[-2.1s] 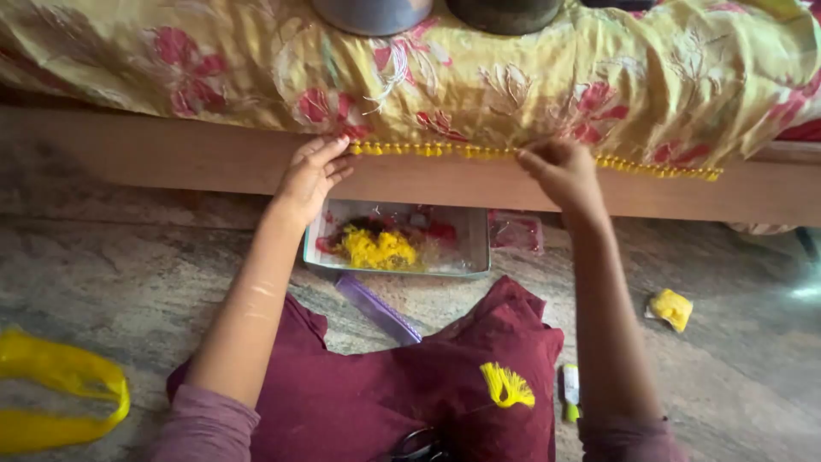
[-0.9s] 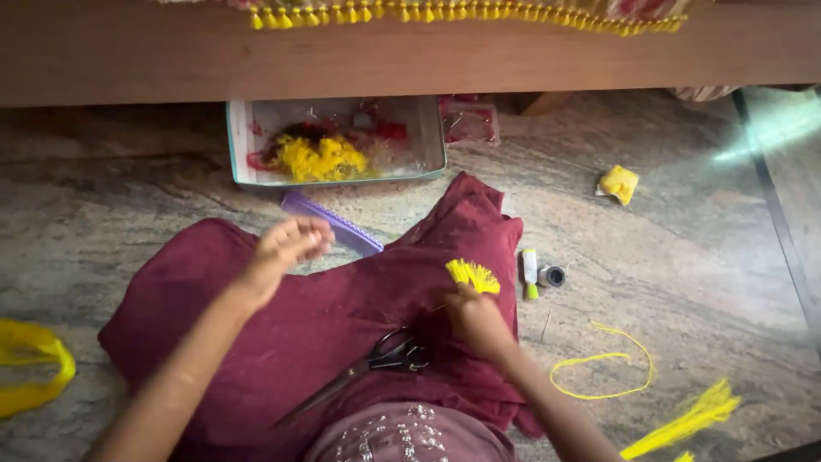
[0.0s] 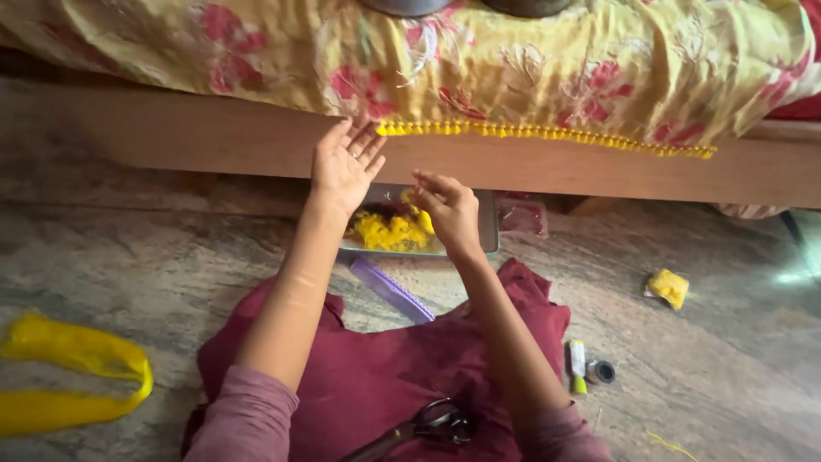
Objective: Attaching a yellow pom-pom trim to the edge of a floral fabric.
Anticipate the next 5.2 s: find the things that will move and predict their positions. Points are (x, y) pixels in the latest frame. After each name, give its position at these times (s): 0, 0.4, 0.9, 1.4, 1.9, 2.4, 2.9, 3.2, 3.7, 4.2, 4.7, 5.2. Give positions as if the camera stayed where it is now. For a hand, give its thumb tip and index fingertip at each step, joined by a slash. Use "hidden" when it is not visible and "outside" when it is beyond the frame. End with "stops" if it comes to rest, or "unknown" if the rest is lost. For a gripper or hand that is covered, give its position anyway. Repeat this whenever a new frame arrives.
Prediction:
yellow thread tassel: (422, 218) (405, 206) (394, 177) (390, 178) (389, 179) (390, 178) (389, 177) (393, 180) (386, 176) (374, 180) (388, 187) (382, 182)
yellow floral fabric with trim: (430, 62) (431, 71) (432, 70) (429, 71) (428, 74) (426, 75) (425, 73) (428, 75) (424, 69) (410, 52) stops
left hand: (345, 121)/(363, 115) (374, 120)/(366, 115) (380, 123)/(362, 110) (380, 123)/(364, 114) (380, 126)/(364, 117) (383, 125)/(370, 119) (381, 124)/(364, 117) (382, 126)/(362, 120) stops
right hand: (420, 188)/(418, 174) (400, 174)/(397, 168) (395, 152)/(393, 145) (395, 150)/(394, 144) (395, 151)/(394, 146) (397, 151)/(396, 146) (395, 150)/(393, 145) (397, 151)/(395, 149) (394, 151)/(393, 144) (391, 153)/(392, 151) stops

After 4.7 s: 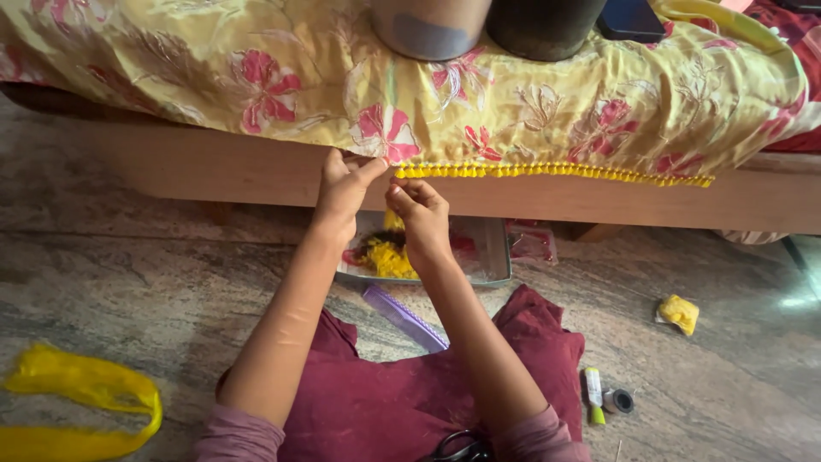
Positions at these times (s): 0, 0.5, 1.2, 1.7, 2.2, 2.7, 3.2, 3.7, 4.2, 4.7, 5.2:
yellow thread tassel: (393, 218) (388, 214) (375, 224) (378, 225) (383, 229) (384, 223) (402, 197) (394, 202) (400, 187) (398, 195) (400, 197)
yellow floral fabric with trim: (410, 81) (408, 80) (407, 83) (407, 83) (405, 83) (406, 86) (404, 83) (396, 81) stops
left hand: (384, 161)/(368, 143) (379, 158)/(366, 143) (372, 157)/(370, 160) (380, 165)/(373, 157) (380, 164)/(370, 154) (382, 166)/(374, 159) (381, 163)/(371, 146) (389, 160)/(391, 147) (387, 165)/(390, 153) (392, 162)/(420, 165) (402, 167)/(419, 170)
right hand: (394, 186)/(392, 184) (391, 185)/(389, 181) (387, 189)/(386, 186) (389, 194)/(389, 190) (389, 198)/(389, 190) (391, 189)/(391, 188) (417, 207)/(423, 194) (396, 160)/(395, 154) (413, 165)/(415, 160) (427, 142)/(422, 142) (427, 137)/(423, 132)

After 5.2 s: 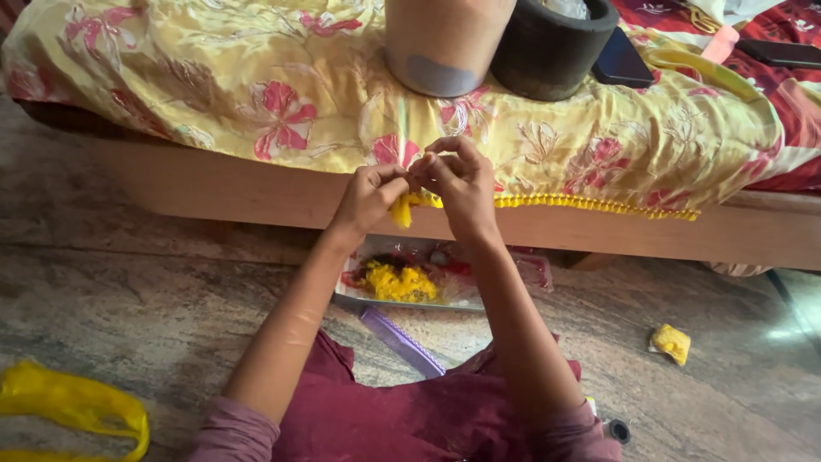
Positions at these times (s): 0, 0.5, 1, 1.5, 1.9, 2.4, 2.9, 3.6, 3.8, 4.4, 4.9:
left hand: (406, 182)/(422, 186) (402, 183)/(409, 193) (399, 182)/(415, 189) (402, 177)/(414, 188) (397, 168)/(401, 188) (406, 180)/(420, 186) (403, 182)/(417, 188) (403, 176)/(419, 182) (402, 175)/(423, 179) (401, 181)/(414, 188) (396, 175)/(416, 186)
right hand: (431, 155)/(428, 150) (423, 160)/(420, 155) (427, 148)/(429, 145) (431, 151)/(425, 147) (417, 164)/(414, 160) (421, 157)/(418, 159) (421, 156)/(417, 158) (428, 160)/(422, 155) (437, 147)/(433, 146) (428, 149)/(428, 147) (416, 162)/(412, 156)

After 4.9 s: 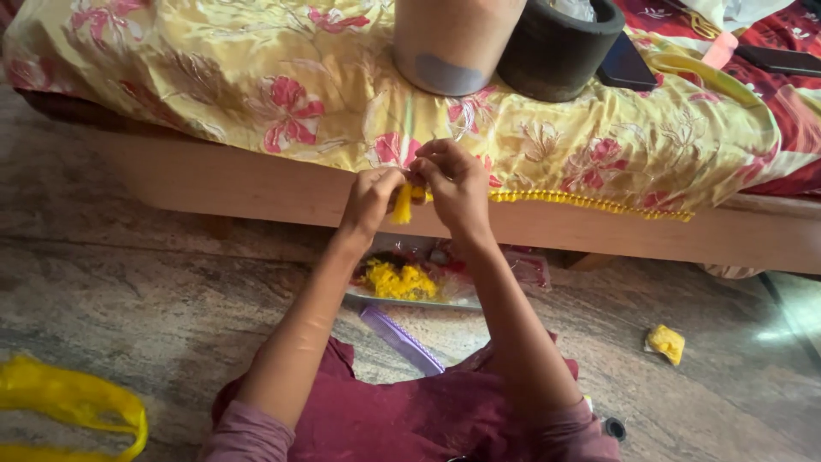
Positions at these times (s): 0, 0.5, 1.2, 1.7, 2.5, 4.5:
yellow thread tassel: (403, 205) (402, 206) (401, 204) (409, 186) (386, 199) (381, 194)
yellow floral fabric with trim: (400, 98) (397, 99) (399, 99) (396, 99) (396, 100) (384, 94)
left hand: (399, 173)/(420, 184) (405, 177)/(418, 189) (394, 170)/(408, 185) (406, 189)/(419, 186) (385, 195)/(371, 191) (378, 200)/(383, 204)
right hand: (420, 160)/(416, 154) (429, 153)/(430, 153) (420, 149)/(416, 144) (433, 140)/(434, 136) (376, 258)/(365, 243) unknown

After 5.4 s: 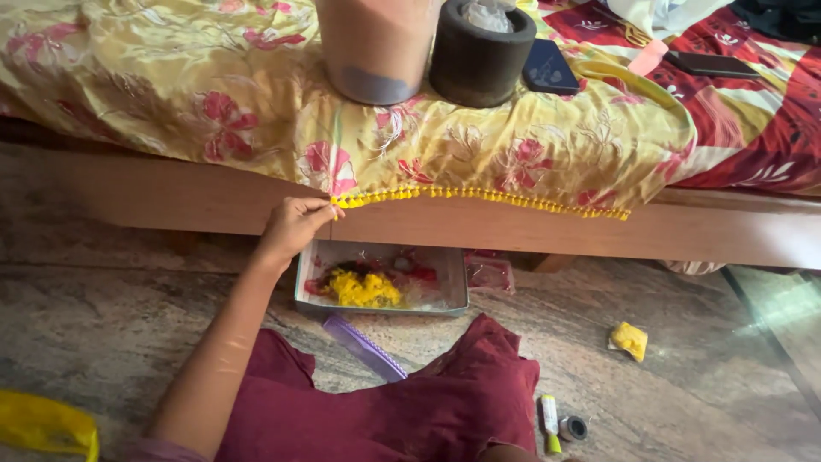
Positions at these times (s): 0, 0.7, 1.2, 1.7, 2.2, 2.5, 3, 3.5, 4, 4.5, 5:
yellow thread tassel: (336, 203) (338, 204) (353, 209) (352, 218) (353, 212) (350, 210) (347, 203) (347, 197) (343, 201) stops
purple comb: (366, 349) (366, 349) (366, 349) (366, 349) (358, 338) (365, 342) (405, 228) (381, 211) (401, 258) (394, 246) (364, 228)
yellow floral fabric with trim: (333, 109) (337, 106) (343, 98) (342, 102) (348, 94) (345, 95) (343, 100) (339, 97) stops
left hand: (333, 210)/(339, 215) (334, 213)/(338, 214) (336, 213)/(339, 208) (348, 204)/(346, 212) (351, 199)/(360, 204) (350, 196)/(360, 202) (345, 189)/(354, 195) (340, 183)/(346, 188) (340, 183)/(350, 189) stops
right hand: outside/(739, 439) (392, 207)/(386, 216) (345, 214)/(335, 218) (352, 234)/(345, 232) (373, 359)/(378, 329) (377, 355)/(380, 334) (413, 244)/(407, 219) (397, 225)/(376, 206) (419, 258)/(417, 239) (419, 249)/(421, 223) (398, 233)/(380, 215)

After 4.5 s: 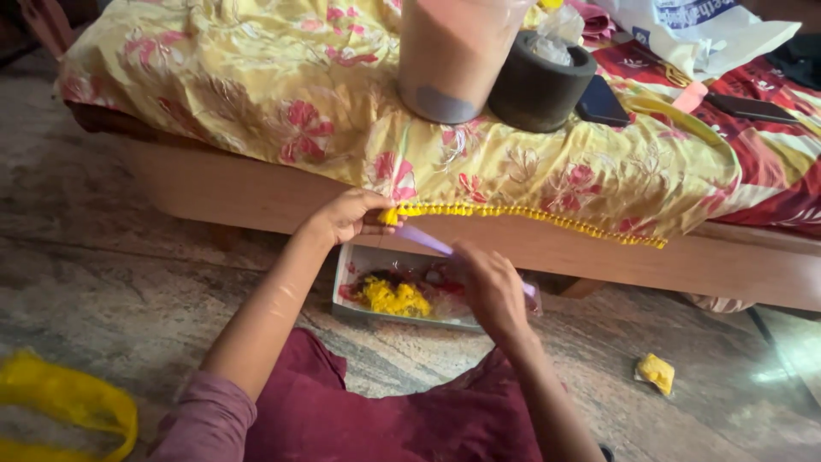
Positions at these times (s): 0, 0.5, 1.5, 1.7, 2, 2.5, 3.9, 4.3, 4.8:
purple comb: (462, 257) (446, 237) (463, 261) (463, 265) (438, 296) (351, 420) stops
right hand: (462, 265)/(466, 240) (445, 248)/(430, 229) (447, 241)/(431, 238) (444, 248)/(428, 248) (432, 291)/(417, 292) (384, 336)/(369, 332) (386, 228)/(376, 224) (455, 198)/(455, 188) (457, 182)/(453, 182)

